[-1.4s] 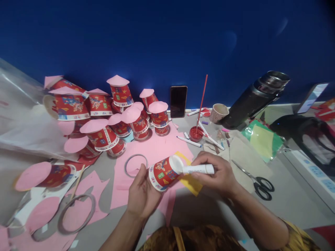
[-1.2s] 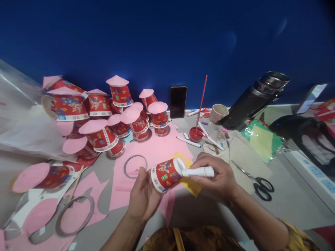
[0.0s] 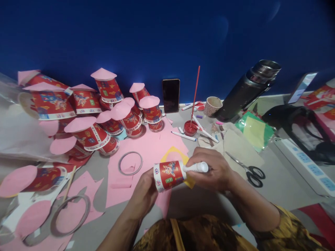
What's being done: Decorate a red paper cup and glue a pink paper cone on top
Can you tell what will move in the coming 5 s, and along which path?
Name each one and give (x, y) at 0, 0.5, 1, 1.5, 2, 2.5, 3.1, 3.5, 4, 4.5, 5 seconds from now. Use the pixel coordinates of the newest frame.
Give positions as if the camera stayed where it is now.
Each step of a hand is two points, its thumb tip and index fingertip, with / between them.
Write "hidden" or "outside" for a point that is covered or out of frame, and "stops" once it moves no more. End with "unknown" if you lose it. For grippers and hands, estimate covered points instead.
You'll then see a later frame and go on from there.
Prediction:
red patterned paper cup: (169, 175) (170, 178) (164, 172) (166, 175) (167, 173) (165, 172) (163, 170) (165, 170) stops
white glue stick: (196, 168) (196, 153) (195, 159) (196, 166) (196, 161) (195, 165) (194, 153) (193, 158) (196, 162) (197, 166) (195, 161)
left hand: (149, 171)/(169, 166) (145, 183)/(163, 172) (135, 168)/(161, 161) (137, 168)/(165, 163) (135, 164)/(161, 161) (137, 173)/(159, 161) (136, 176)/(157, 165) (139, 182)/(161, 165) (136, 170)/(161, 165) (139, 185)/(153, 170) (140, 184)/(163, 171)
right hand: (188, 169)/(187, 169) (190, 154)/(191, 155) (188, 163)/(188, 160) (190, 172)/(190, 169) (188, 164)/(187, 159) (189, 166)/(188, 167) (189, 154)/(189, 152) (188, 159)/(186, 158) (191, 163)/(190, 160) (190, 166)/(190, 167) (191, 161)/(191, 160)

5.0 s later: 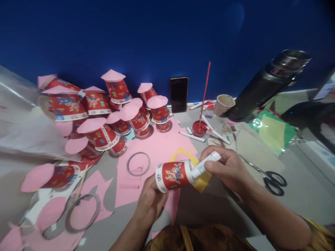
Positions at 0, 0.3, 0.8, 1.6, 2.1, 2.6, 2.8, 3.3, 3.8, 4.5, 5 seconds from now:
red patterned paper cup: (174, 175) (173, 174) (171, 175) (174, 175) (173, 173) (178, 177) (180, 183) (169, 174) (168, 170) (158, 169) (160, 172)
white glue stick: (205, 165) (205, 168) (205, 163) (210, 166) (210, 175) (209, 169) (208, 161) (204, 158) (202, 169) (202, 145) (207, 136)
left hand: (147, 187)/(171, 174) (142, 180)/(166, 169) (140, 171)/(167, 166) (145, 168)/(170, 165) (147, 171)/(169, 165) (165, 188)/(172, 174) (157, 199)/(177, 183) (136, 165)/(165, 160) (142, 168)/(164, 157) (139, 162)/(150, 157) (146, 163)/(153, 161)
right hand: (201, 164)/(200, 163) (199, 170)/(202, 168) (200, 164)/(201, 163) (203, 167)/(204, 165) (203, 182)/(205, 175) (202, 172)/(201, 170) (203, 163)/(203, 162) (201, 158)/(201, 157) (195, 170)/(197, 168) (204, 151)/(200, 146) (208, 141)/(202, 136)

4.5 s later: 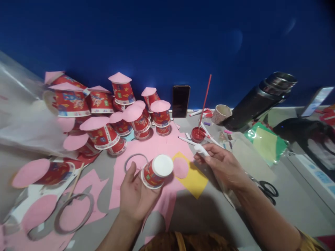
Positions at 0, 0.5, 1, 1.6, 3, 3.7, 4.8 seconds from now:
red patterned paper cup: (157, 172) (158, 175) (155, 174) (155, 173) (162, 173) (165, 176) (168, 144)
white glue stick: (202, 151) (206, 143) (201, 150) stops
pink paper cone: (181, 167) (181, 167) (181, 167) (181, 167) (190, 158) (188, 160) (187, 161)
left hand: (139, 163)/(150, 160) (145, 165)/(153, 163) (142, 165)/(150, 163) (141, 163)/(149, 161) (160, 170)/(157, 166) (158, 171)/(162, 163) (173, 170)/(168, 159)
right hand: (203, 157)/(199, 152) (207, 148)/(202, 142) (197, 153)/(197, 151) (178, 183)/(172, 162) (190, 153)/(182, 157) (190, 153)/(180, 152) (191, 153)/(180, 159)

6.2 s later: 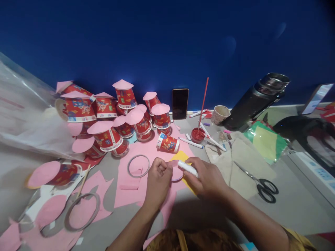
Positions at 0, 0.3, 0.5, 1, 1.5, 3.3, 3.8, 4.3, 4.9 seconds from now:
pink paper cone: (175, 172) (178, 171) (180, 169) (181, 172) (182, 171) (182, 172) (183, 172) (183, 171) (183, 169)
left hand: (173, 165)/(166, 169) (179, 168)/(178, 158) (180, 167)/(183, 160) (177, 167)/(180, 161) (177, 167)/(179, 159) (168, 165)/(177, 158) (172, 167)/(178, 159) unknown

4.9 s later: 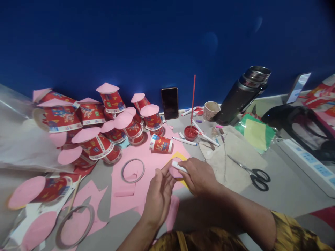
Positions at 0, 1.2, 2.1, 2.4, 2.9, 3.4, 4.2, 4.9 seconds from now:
red patterned paper cup: (161, 144) (161, 144) (161, 144) (161, 144) (164, 144) (172, 158) (175, 165) (175, 165)
white glue stick: (180, 167) (185, 164) (192, 142) stops
pink paper cone: (176, 169) (176, 178) (155, 166) (142, 167) (139, 172) (136, 167) (153, 166) (169, 154)
left hand: (157, 167)/(175, 160) (177, 176)/(177, 164) (149, 160)/(153, 153) (132, 162)/(135, 154) (130, 167)/(134, 159) (128, 162)/(132, 156) (139, 163)/(146, 150) (164, 156)/(160, 166)
right hand: (180, 171)/(178, 165) (184, 157)/(186, 167) (182, 162)/(181, 158) (163, 162)/(164, 138) (172, 152)/(170, 133) (174, 162)/(168, 143) (167, 171)/(161, 174) (177, 151)/(180, 153)

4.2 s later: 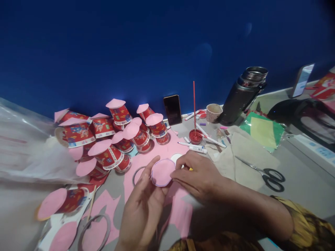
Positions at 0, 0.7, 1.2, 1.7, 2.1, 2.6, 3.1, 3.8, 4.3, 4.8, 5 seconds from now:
pink paper cone: (163, 172) (177, 160) (178, 159) (178, 161) (178, 160) (178, 161) (179, 164) stops
left hand: (149, 170)/(154, 157) (172, 162)/(169, 172) (174, 159)/(167, 169) (174, 159)/(167, 171) (173, 161)/(170, 173) (174, 163)/(167, 160) (174, 163)/(167, 171) (174, 168)/(167, 176) stops
right hand: (176, 176)/(170, 179) (184, 156)/(187, 158) (185, 156)/(187, 157) (185, 157)/(188, 160) (187, 158)/(188, 159) (187, 159)/(188, 161) (187, 161)/(188, 162) stops

